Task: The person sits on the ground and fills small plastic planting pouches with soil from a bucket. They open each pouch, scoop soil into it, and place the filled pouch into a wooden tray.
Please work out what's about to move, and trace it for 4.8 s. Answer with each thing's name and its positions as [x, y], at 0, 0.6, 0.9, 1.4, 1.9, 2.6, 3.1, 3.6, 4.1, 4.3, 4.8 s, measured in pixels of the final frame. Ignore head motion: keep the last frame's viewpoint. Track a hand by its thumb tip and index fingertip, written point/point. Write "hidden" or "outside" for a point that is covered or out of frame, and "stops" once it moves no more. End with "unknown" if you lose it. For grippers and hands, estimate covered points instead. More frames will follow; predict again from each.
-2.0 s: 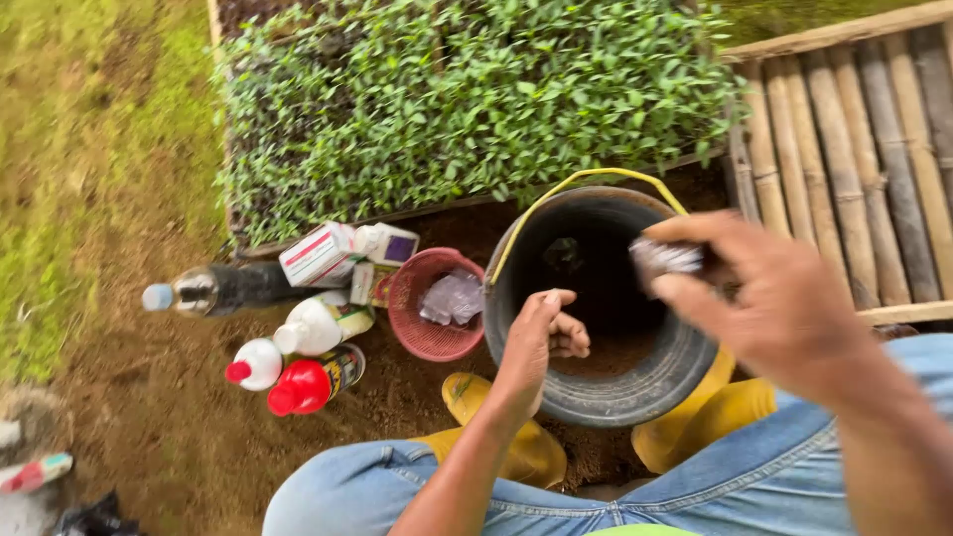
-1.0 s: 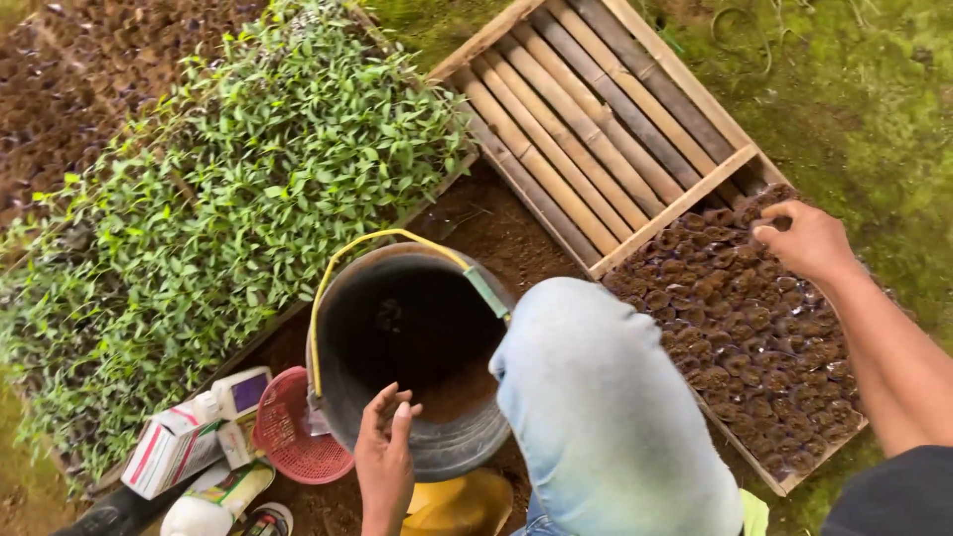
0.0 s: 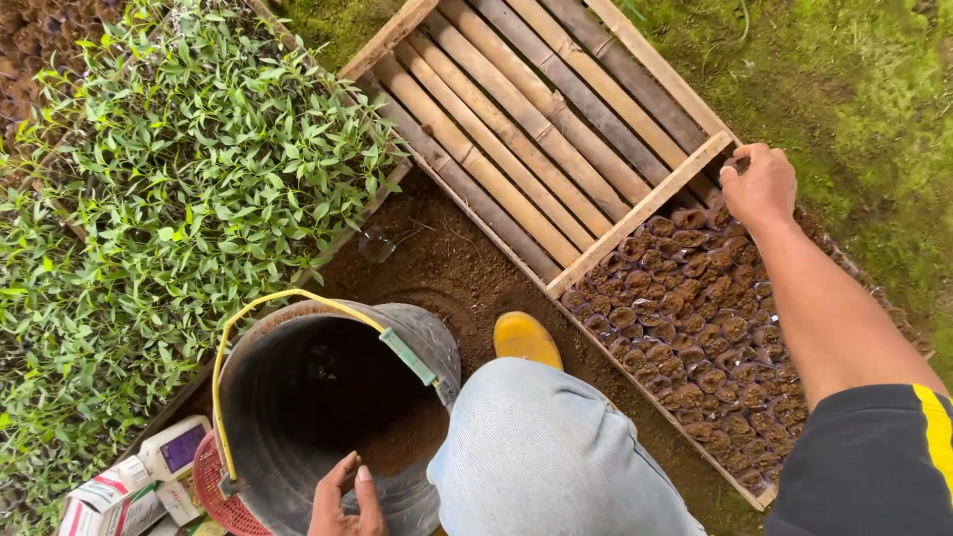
small clear plastic planting pouch: [322, 362] [322, 362] [322, 362] [322, 362] [322, 362] [343, 341] [292, 433] [324, 466] [330, 475] [322, 482] [324, 483]
left hand: [361, 469]/[355, 453] [363, 467]/[354, 450] [364, 466]/[356, 449] [357, 475]/[339, 450] outside/[264, 492] [365, 505]/[346, 463] [284, 500]/[312, 456] [320, 475]/[339, 481] [310, 479]/[327, 482] [301, 485]/[320, 482] [286, 484]/[327, 496]
right hand: [728, 167]/[736, 157] [740, 165]/[744, 160] [754, 159]/[753, 154] [824, 189]/[824, 196] unknown

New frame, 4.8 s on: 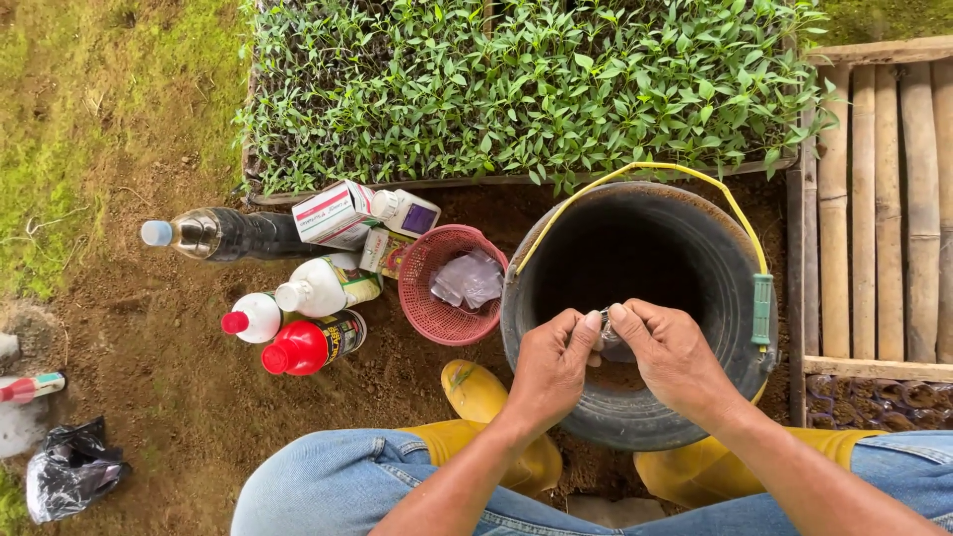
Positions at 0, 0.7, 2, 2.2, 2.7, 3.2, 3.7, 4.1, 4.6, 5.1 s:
small clear plastic planting pouch: [612, 335] [615, 342] [608, 330] [616, 332] [606, 330] [613, 330] [603, 317] stops
left hand: [590, 310]/[602, 346] [597, 316]/[601, 340] [579, 308]/[589, 322] [605, 325]/[597, 320] [582, 313]/[586, 322] [595, 316]/[590, 319] [587, 309]/[584, 310] [592, 310]/[588, 313] [597, 313]/[599, 309] [593, 308]/[601, 308]
right hand: [617, 307]/[613, 348] [607, 312]/[603, 328] [608, 309]/[607, 345] [614, 310]/[617, 343] [604, 309]/[598, 337] [632, 294]/[610, 325] [602, 317]/[598, 338] [602, 316]/[599, 336] [611, 310]/[610, 317] [606, 315]/[606, 321]

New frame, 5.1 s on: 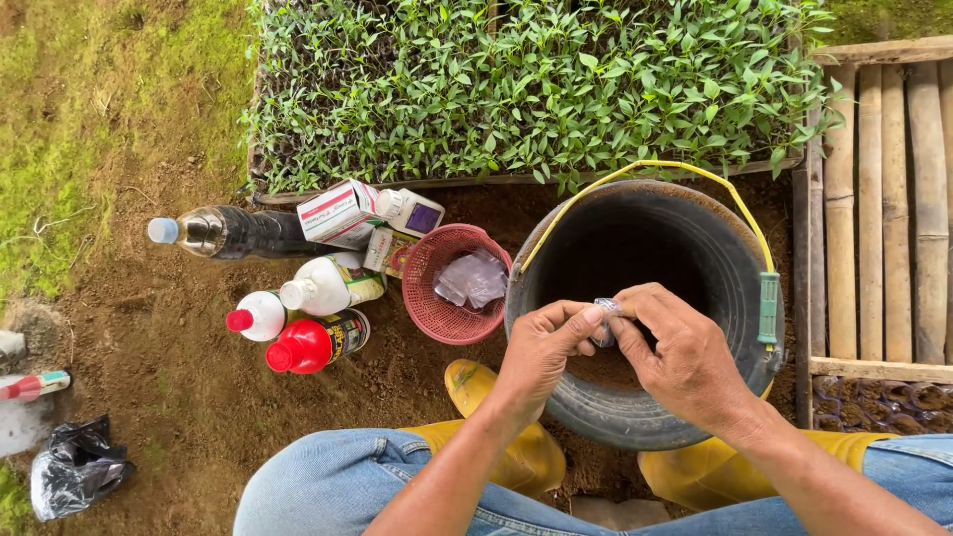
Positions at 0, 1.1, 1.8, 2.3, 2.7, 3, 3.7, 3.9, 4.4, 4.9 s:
small clear plastic planting pouch: [605, 320] [605, 314] [596, 322] [603, 321] [600, 324] [605, 319] [610, 308] [610, 314] [595, 277] [581, 267]
left hand: [600, 307]/[607, 307] [581, 301]/[582, 274] [580, 303]/[594, 301] [594, 312]/[597, 299] [604, 318]/[602, 319] [606, 315]/[610, 301] [606, 319]/[611, 290] [610, 322]/[616, 295] [596, 313]/[591, 275] [593, 325]/[587, 272]
right hand: [613, 314]/[613, 320] [623, 308]/[621, 314] [612, 319]/[617, 324] [613, 317]/[619, 321] [614, 320]/[619, 324] [615, 318]/[620, 322] [617, 310]/[622, 313] [619, 310]/[622, 314] [620, 336]/[621, 283] [606, 371]/[637, 350]

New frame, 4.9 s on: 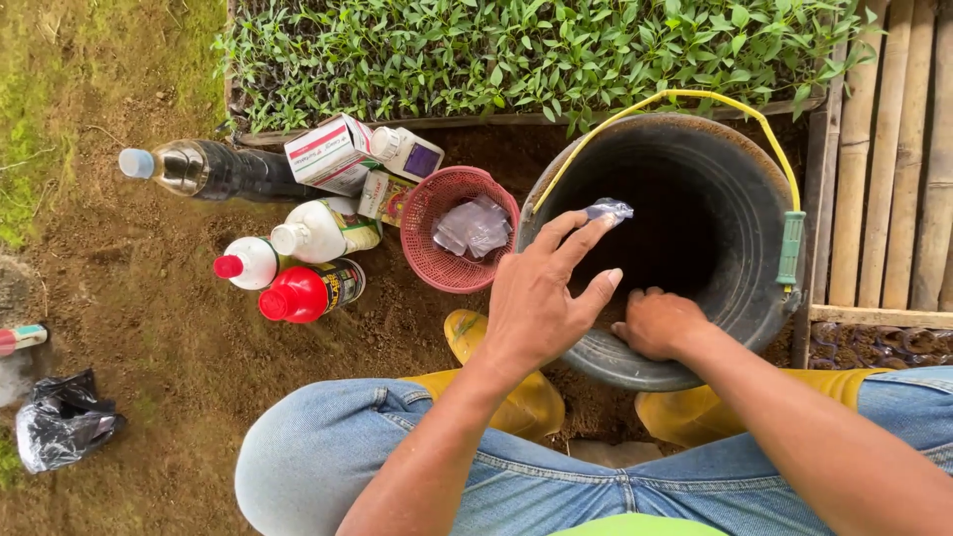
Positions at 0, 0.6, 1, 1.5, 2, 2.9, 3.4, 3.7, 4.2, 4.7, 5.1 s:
small clear plastic planting pouch: [608, 213] [623, 220] [624, 221] [620, 222] [617, 222] [611, 227] [605, 249] [611, 265] [610, 274] [604, 275] [597, 245]
left hand: [618, 274]/[613, 219] [615, 281]/[631, 230] [616, 285]/[628, 234] [614, 288]/[629, 231] [612, 287]/[626, 232] [611, 281]/[619, 228] [604, 297]/[615, 246] [611, 306]/[622, 262] [617, 312]/[624, 282] [617, 315]/[626, 278] [603, 288]/[607, 247]
right hand: [611, 325]/[641, 305] [606, 316]/[622, 314] [624, 311]/[636, 315] [612, 314]/[620, 322] [611, 318]/[615, 330] [600, 278]/[595, 303] [710, 181]/[696, 202] [675, 190]/[670, 222] [661, 203]/[653, 256] [649, 216]/[633, 276] [609, 255]/[599, 245]

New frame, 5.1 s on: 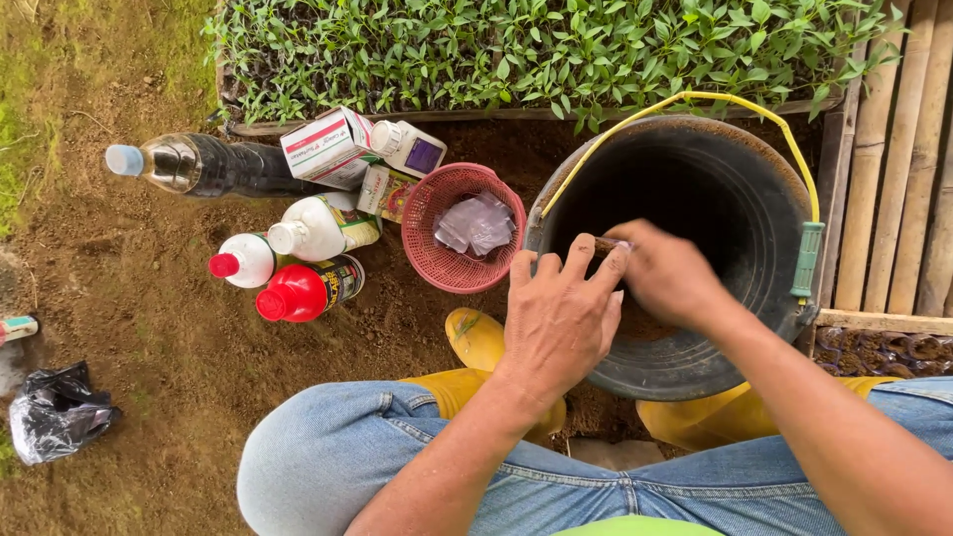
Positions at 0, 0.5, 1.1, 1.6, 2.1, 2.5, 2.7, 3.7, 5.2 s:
small clear plastic planting pouch: [610, 247] [613, 253] [618, 255] [604, 245] [627, 272] [626, 279] [625, 280] [617, 263] [595, 237]
left hand: [615, 292]/[621, 249] [618, 299]/[624, 253] [620, 300]/[629, 258] [606, 289]/[614, 244] [623, 313]/[640, 278] [626, 317]/[640, 290] [626, 316]/[642, 289] [620, 305]/[623, 280] [598, 281]/[607, 239]
right hand: [620, 255]/[609, 244] [628, 323]/[624, 322] [600, 332]/[604, 327] [611, 295]/[615, 317] [693, 198]/[668, 233] [694, 210]/[657, 247] [696, 213]/[651, 249] [645, 254]/[623, 269] [637, 276]/[648, 240]

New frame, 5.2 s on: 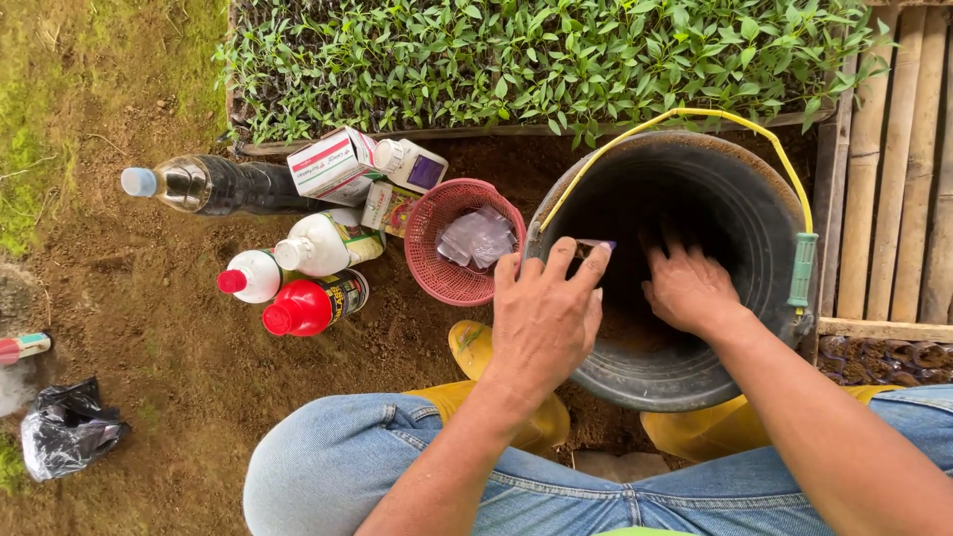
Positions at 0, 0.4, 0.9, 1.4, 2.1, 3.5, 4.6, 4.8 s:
small clear plastic planting pouch: [593, 249] [586, 244] [587, 245] [604, 252] [672, 290] [674, 246] [665, 240] [668, 237]
left hand: [597, 292]/[604, 251] [589, 287]/[596, 244] [592, 288]/[597, 247] [605, 294]/[617, 251] [654, 333]/[690, 286] [678, 292]/[694, 254] [671, 274]/[670, 257] [669, 275]/[675, 249]
right hand: [637, 286]/[648, 251] [621, 251]/[636, 209] [565, 251]/[571, 248] [564, 279]/[566, 284] [823, 169]/[800, 209] [759, 145]/[751, 242] [733, 245]/[661, 224] [727, 237]/[665, 223]

